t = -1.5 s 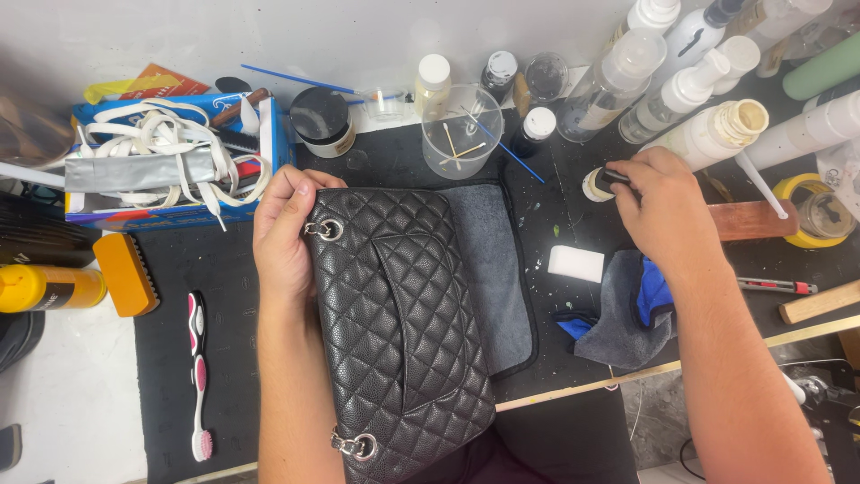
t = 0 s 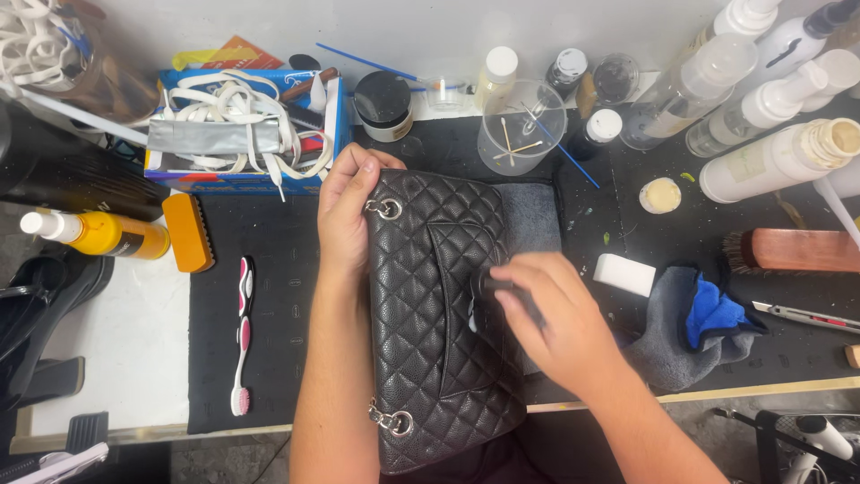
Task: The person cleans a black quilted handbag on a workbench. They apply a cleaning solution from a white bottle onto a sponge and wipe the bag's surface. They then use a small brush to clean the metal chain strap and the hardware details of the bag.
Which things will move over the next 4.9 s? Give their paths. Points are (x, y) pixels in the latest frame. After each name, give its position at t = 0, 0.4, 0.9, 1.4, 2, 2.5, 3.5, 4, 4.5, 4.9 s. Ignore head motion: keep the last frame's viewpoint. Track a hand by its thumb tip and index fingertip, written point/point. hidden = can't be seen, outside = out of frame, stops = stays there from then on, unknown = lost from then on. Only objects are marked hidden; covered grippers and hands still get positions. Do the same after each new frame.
small black applicator brush: (494, 285) (492, 299) (484, 300) (464, 320) (462, 312) (467, 318) (464, 332) (514, 218) (689, 189) (684, 193)
right hand: (497, 306)/(497, 281) (500, 321)/(496, 299) (488, 314)/(492, 293) (483, 337)/(468, 325) (478, 332)/(469, 315) (473, 341)/(477, 320) (468, 348)/(472, 323) (520, 230)/(525, 209) (690, 200)/(695, 178) (686, 201)/(686, 182)

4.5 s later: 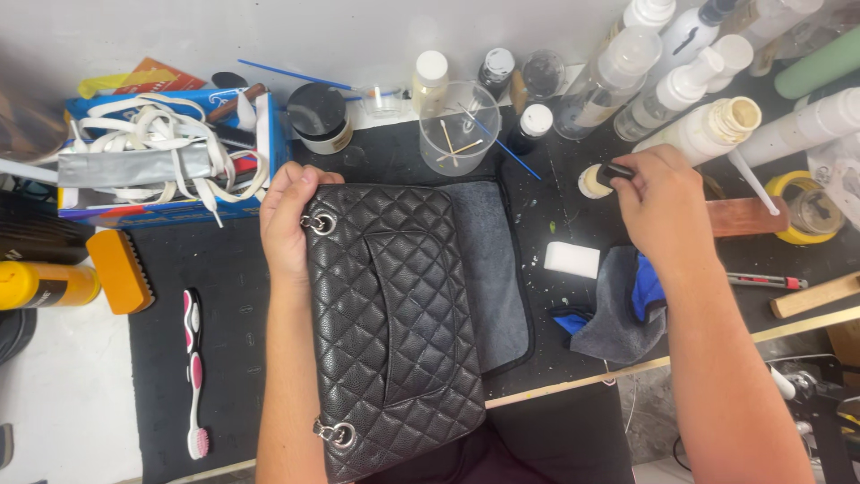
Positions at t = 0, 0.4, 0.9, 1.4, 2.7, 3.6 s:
small black applicator brush: (613, 173) (609, 178) (609, 180) (618, 181) (450, 190) (488, 409)
right hand: (615, 183)/(617, 163) (612, 185)/(610, 167) (610, 187)/(608, 166) (622, 190)/(625, 168) (458, 200)/(448, 183) (509, 426)/(496, 406)

